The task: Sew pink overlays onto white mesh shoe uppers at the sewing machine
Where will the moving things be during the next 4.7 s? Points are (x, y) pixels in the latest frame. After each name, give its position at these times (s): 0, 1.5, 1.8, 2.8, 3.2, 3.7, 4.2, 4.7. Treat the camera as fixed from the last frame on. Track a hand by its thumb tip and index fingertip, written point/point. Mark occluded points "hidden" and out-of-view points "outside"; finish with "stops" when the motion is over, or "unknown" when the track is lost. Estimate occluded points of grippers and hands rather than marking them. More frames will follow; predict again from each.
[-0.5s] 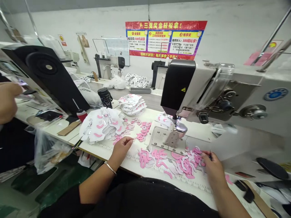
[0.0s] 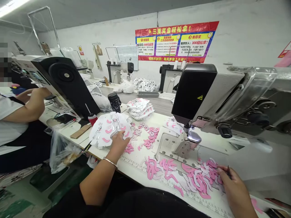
white mesh shoe upper: (110, 128) hidden (155, 149) (205, 179) (205, 185) (206, 185) (202, 191) (188, 195)
right hand: (218, 168)/(218, 166) (220, 172)/(222, 166) (219, 170)/(220, 162) (216, 168)/(212, 159) (216, 172)/(212, 163) (217, 173)/(215, 162) (218, 175)/(215, 165) (212, 176)/(210, 166)

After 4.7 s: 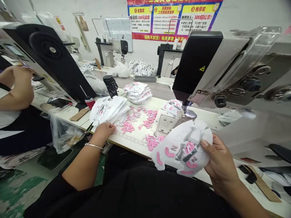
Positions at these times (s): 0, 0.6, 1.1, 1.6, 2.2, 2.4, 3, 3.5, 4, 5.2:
white mesh shoe upper: (184, 150) (188, 147) (185, 139) (189, 134) (189, 132) (191, 134) (190, 135) (185, 130) (179, 122) (178, 120)
small pink overlay: hidden hidden (171, 126) (187, 127) (189, 127) (192, 131) (193, 132) (188, 124) (185, 113) (185, 110)
left hand: (117, 128)/(115, 130) (128, 121)/(126, 119) (171, 123)/(166, 124) (189, 124)/(182, 125) (190, 124)/(183, 124) (193, 127)/(186, 128) (194, 128)/(185, 128) (191, 121)/(186, 116) (189, 112)/(184, 109) unknown
right hand: (203, 140)/(202, 134) (205, 140)/(204, 133) (207, 131)/(204, 125) (208, 130)/(207, 125) (197, 138)/(200, 131) (199, 137)/(194, 137) (199, 137)/(193, 135) (195, 132)/(189, 128) (191, 120)/(186, 117) (191, 115)/(186, 114)

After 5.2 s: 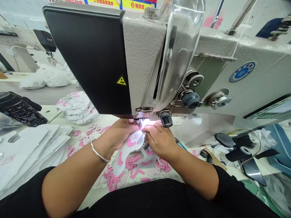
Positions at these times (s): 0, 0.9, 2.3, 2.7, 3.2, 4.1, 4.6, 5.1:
white mesh shoe upper: (134, 145) (136, 146) stops

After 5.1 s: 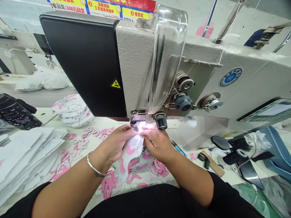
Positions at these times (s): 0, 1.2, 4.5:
white mesh shoe upper: (134, 150) (133, 145) (138, 143)
left hand: (140, 131)/(139, 130) (140, 128)/(141, 127) (143, 122)/(144, 120)
right hand: (146, 136)/(139, 134) (142, 138)/(139, 131) (145, 125)/(152, 133)

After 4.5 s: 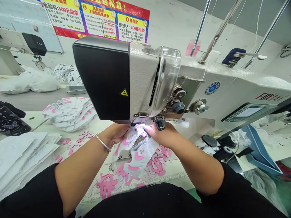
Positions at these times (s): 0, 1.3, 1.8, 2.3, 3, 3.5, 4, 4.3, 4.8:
blue-handled thread snips: hidden hidden hidden (168, 131) hidden hidden hidden hidden (175, 155)
right hand: (144, 127)/(150, 134) (145, 127)/(149, 127) (153, 127)/(154, 128) (163, 131)/(162, 133) (153, 142)/(149, 133) (145, 137)/(142, 134) (141, 140)/(139, 133) (140, 142)/(138, 131) (139, 143)/(139, 132)

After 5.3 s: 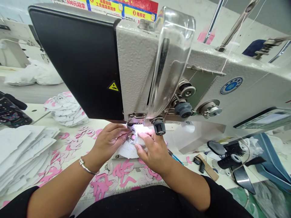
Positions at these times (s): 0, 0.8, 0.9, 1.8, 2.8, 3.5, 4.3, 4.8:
white mesh shoe upper: (131, 143) (132, 143) (134, 141) hidden (117, 134) hidden hidden hidden
white mesh shoe upper: (9, 154) (9, 154) (9, 154) (67, 151) outside (126, 166) (140, 155) (137, 159)
left hand: (128, 134)/(130, 131) (127, 131)/(130, 128) (126, 131)/(129, 128) (65, 136)/(63, 132) (107, 182)/(109, 179) (115, 137)/(106, 140) (132, 142)/(128, 148) (131, 145)/(129, 149)
right hand: (137, 145)/(138, 135) (139, 144)/(139, 133) (148, 137)/(146, 130) (141, 140)/(144, 128) (135, 180)/(126, 175) (140, 146)/(140, 148) (155, 141)/(152, 145) (162, 140)/(165, 138)

